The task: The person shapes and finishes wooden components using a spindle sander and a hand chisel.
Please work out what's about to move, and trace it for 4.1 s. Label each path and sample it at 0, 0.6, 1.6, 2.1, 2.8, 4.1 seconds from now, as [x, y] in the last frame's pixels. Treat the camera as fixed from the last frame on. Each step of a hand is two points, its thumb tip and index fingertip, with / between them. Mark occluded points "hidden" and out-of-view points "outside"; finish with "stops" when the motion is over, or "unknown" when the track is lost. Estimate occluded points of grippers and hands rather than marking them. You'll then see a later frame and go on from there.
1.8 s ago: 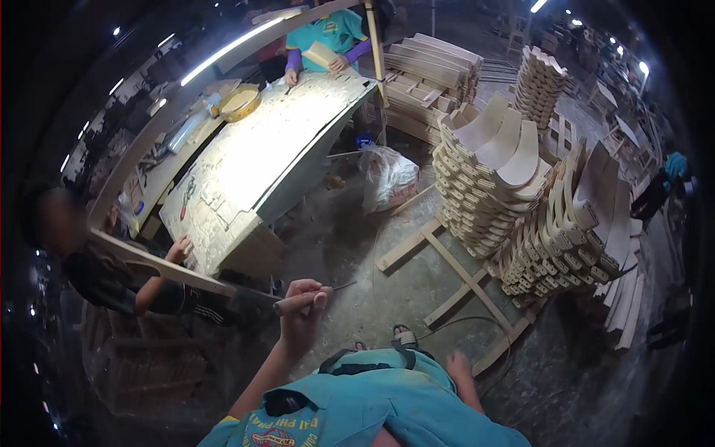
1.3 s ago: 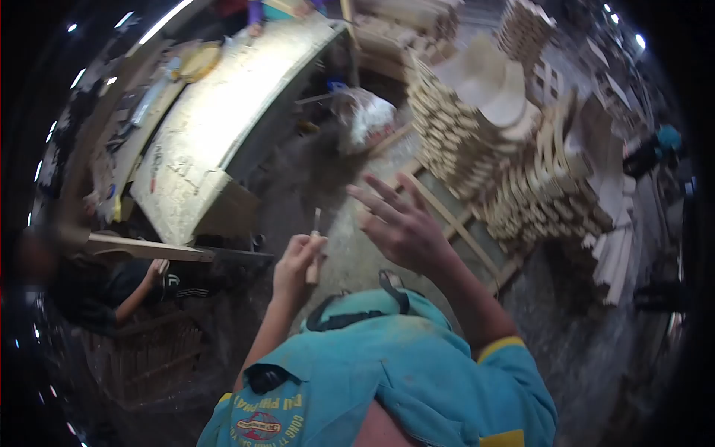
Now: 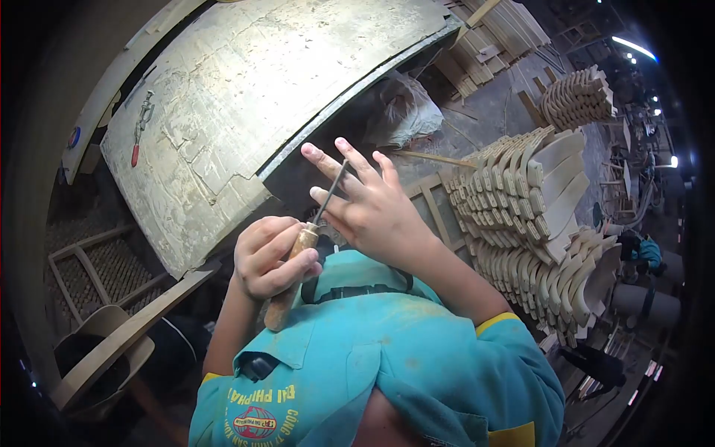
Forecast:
wooden-handled chisel: [306, 238] [310, 211] [249, 181] [241, 218] [357, 220] [373, 204]
left hand: [329, 264]/[320, 252] [336, 243]/[319, 233] [247, 185]/[245, 177] [240, 222]/[235, 212] [350, 248]/[373, 236] [375, 233]/[390, 220]
right hand: [333, 218]/[329, 200] [342, 195]/[337, 178] [395, 217]/[393, 210] [384, 201]/[383, 193] [372, 196]/[370, 176] [372, 185]/[371, 164]

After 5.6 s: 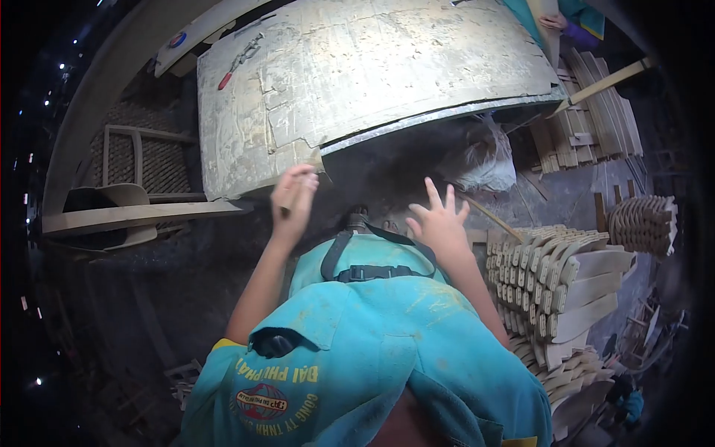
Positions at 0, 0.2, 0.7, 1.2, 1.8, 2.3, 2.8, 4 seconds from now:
wooden-handled chisel: [299, 182] [251, 169] [244, 168] [253, 144] [303, 187] [342, 189] [339, 170] [366, 181]
left hand: [307, 178]/[306, 169] [247, 170]/[250, 166] [249, 166]/[248, 159] [257, 151]/[261, 141] [291, 209]/[304, 204] [325, 220]/[340, 213] [329, 200]/[324, 190] [353, 219]/[370, 207]
right hand: [411, 223]/[416, 210] [424, 239]/[429, 228] [411, 242]/[419, 232] [398, 227]/[407, 216] [376, 181]/[381, 161] [391, 196]/[398, 173] [388, 196]/[398, 173] [395, 197]/[403, 182]

